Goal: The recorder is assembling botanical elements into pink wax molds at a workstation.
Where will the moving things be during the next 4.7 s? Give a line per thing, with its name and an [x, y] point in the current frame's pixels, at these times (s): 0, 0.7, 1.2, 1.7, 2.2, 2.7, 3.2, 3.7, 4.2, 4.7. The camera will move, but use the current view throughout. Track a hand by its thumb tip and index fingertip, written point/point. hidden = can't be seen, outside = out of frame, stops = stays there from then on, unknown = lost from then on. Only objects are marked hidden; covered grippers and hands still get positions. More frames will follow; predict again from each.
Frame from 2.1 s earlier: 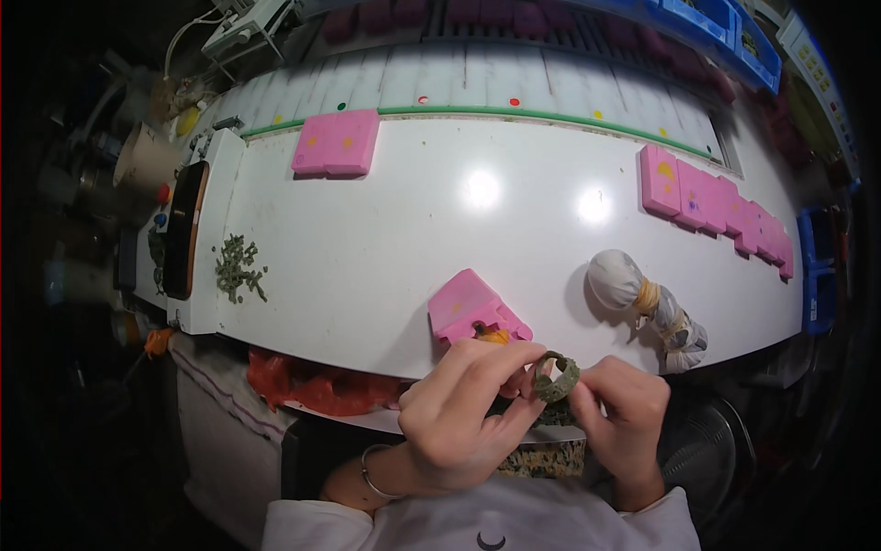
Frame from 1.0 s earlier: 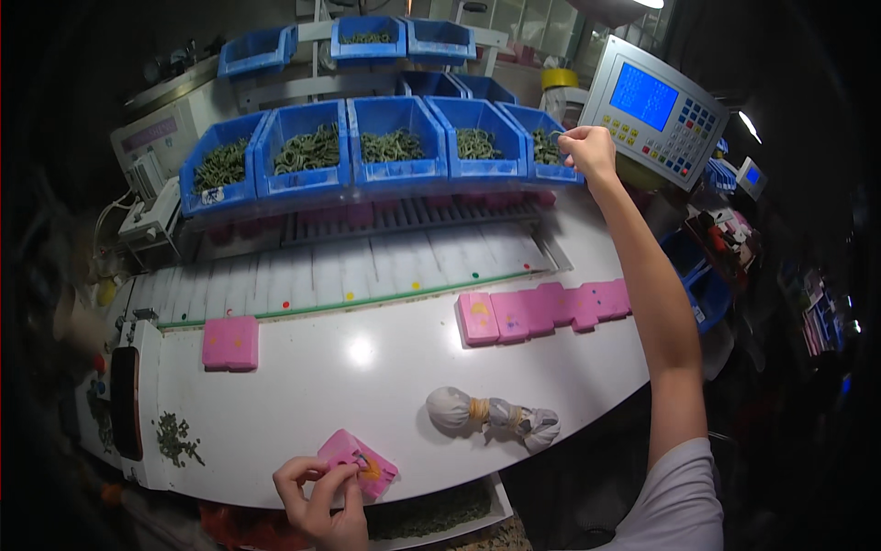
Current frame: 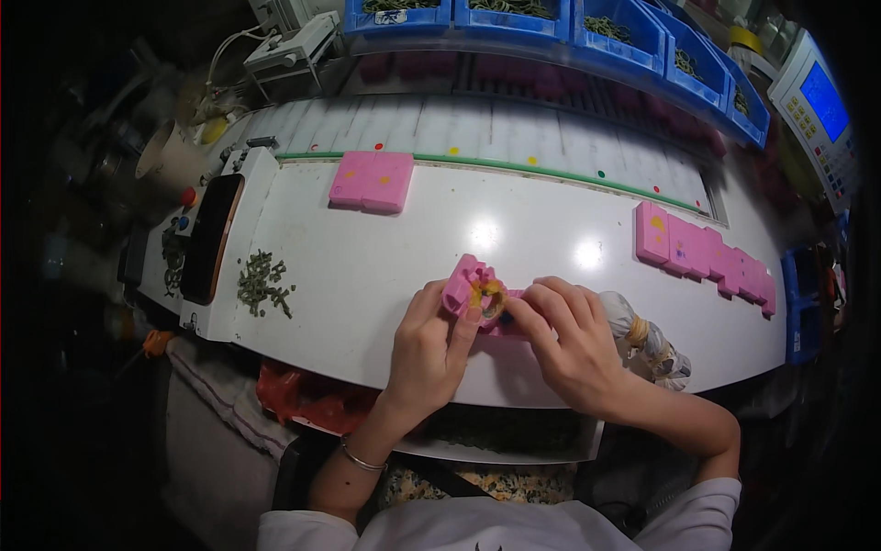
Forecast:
pink two-part rubber mold: [482, 296] [483, 338] [484, 319] [494, 295] [493, 298] [511, 332] [536, 376] [549, 381] [528, 364] [516, 339]
white cloth powder pouch: [636, 335] [636, 335] [584, 344] [529, 355] [529, 352] [577, 337] [622, 356] [622, 356] [622, 356] [611, 324]
left hand: [477, 309]/[475, 297] [428, 281]/[511, 314] [455, 288]/[495, 298] [454, 268]/[495, 265] [448, 252]/[503, 263] [479, 280]/[515, 295] [530, 344]/[553, 308] [573, 408]/[558, 300] [539, 415]/[541, 325] [533, 376]/[516, 291]
right hand: [532, 339]/[521, 295] [537, 425]/[544, 391] [610, 383]/[580, 318] [576, 389]/[538, 317] [551, 380]/[513, 346] [604, 359]/[583, 304] [579, 328]/[559, 312] [530, 380]/[543, 347] [571, 381]/[589, 283] [610, 383]/[608, 306]

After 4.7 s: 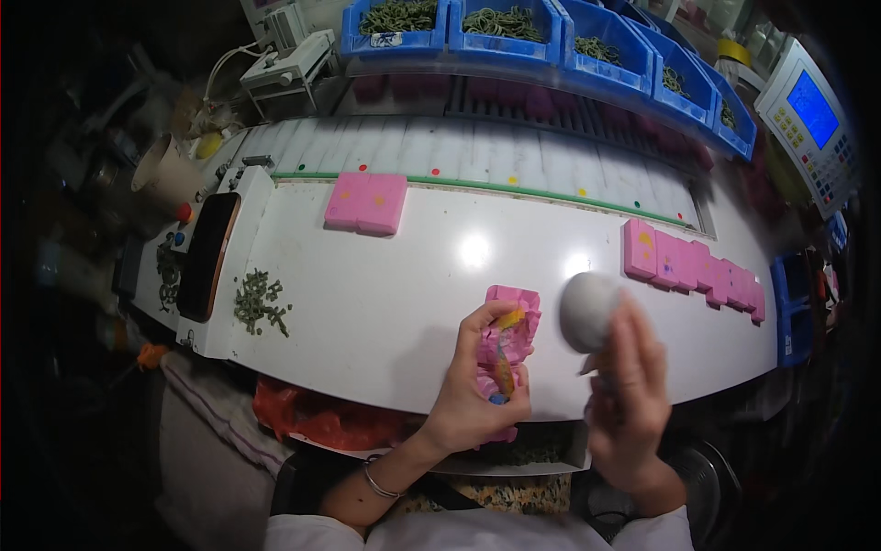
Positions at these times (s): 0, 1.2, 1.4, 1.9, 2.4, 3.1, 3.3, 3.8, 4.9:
pink two-part rubber mold: [507, 351] [499, 333] [493, 336] [485, 322] [492, 312] [511, 335] [500, 333] [504, 345] [503, 320]
white cloth powder pouch: [597, 333] [563, 336] [534, 341] [583, 327] [583, 326] [597, 332] [597, 332] [597, 332] [568, 340]
left hand: [524, 387]/[505, 305] [537, 378]/[508, 266] [533, 379]/[506, 266] [522, 369]/[484, 265] [512, 356]/[486, 270] [535, 368]/[513, 289] [532, 370]/[499, 284] [528, 373]/[492, 285] [513, 359]/[509, 267]
right hand: [599, 390]/[594, 317] [583, 374]/[559, 318] [568, 381]/[535, 326] [596, 378]/[588, 309] [603, 381]/[589, 303] [557, 363]/[553, 311] [537, 373]/[544, 344] [542, 394]/[547, 364] [569, 386]/[550, 331]

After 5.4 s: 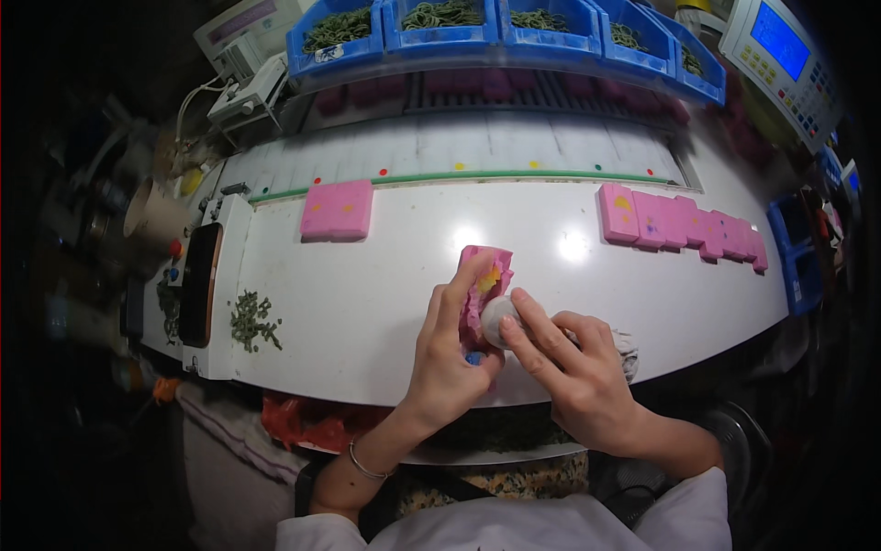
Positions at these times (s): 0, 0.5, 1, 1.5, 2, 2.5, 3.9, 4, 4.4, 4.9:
pink two-part rubber mold: [480, 306] [474, 307] [468, 317] [479, 306] [474, 310] [473, 328] [501, 382] [504, 379] [510, 359] [494, 351]
white cloth powder pouch: [540, 335] [541, 322] [560, 326] [535, 330] [541, 313] [572, 311] [564, 324] stops
left hand: [497, 345]/[476, 255] [491, 345]/[461, 257] [487, 355]/[450, 269] [498, 358]/[470, 260] [493, 344]/[471, 252] [502, 345]/[465, 258] [438, 343]/[507, 338] [443, 347]/[508, 341] [492, 377]/[504, 336] [486, 370]/[489, 318]
right hand: [551, 364]/[513, 318] [568, 362]/[531, 310] [602, 374]/[563, 301] [553, 366]/[518, 321] [554, 362]/[518, 314] [568, 352]/[554, 286] [521, 409]/[505, 391] [527, 403]/[512, 387] [517, 379]/[528, 333] [501, 376]/[511, 335]

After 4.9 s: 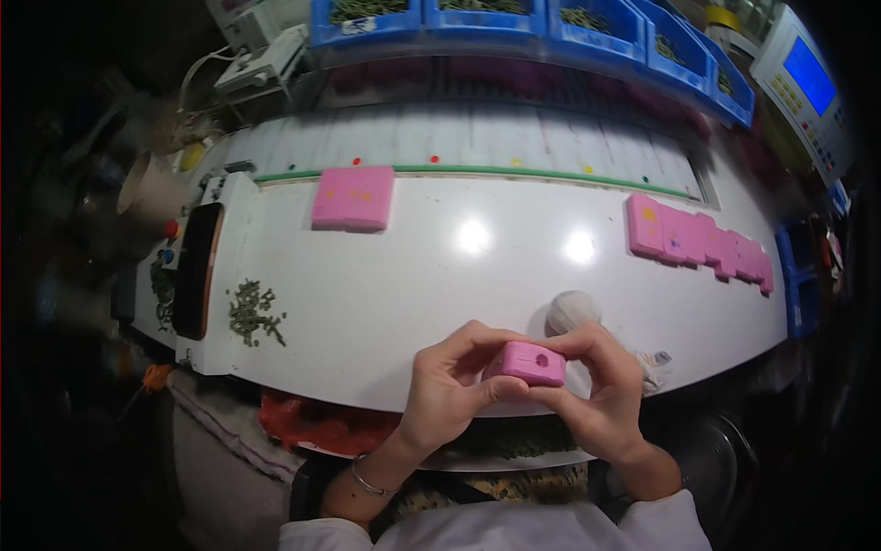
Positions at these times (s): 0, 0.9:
pink two-part rubber mold: [527, 365] [270, 122]
left hand: [520, 386]/[523, 329] [280, 122]/[265, 135]
right hand: [531, 389]/[545, 349] [460, 366]/[443, 342]

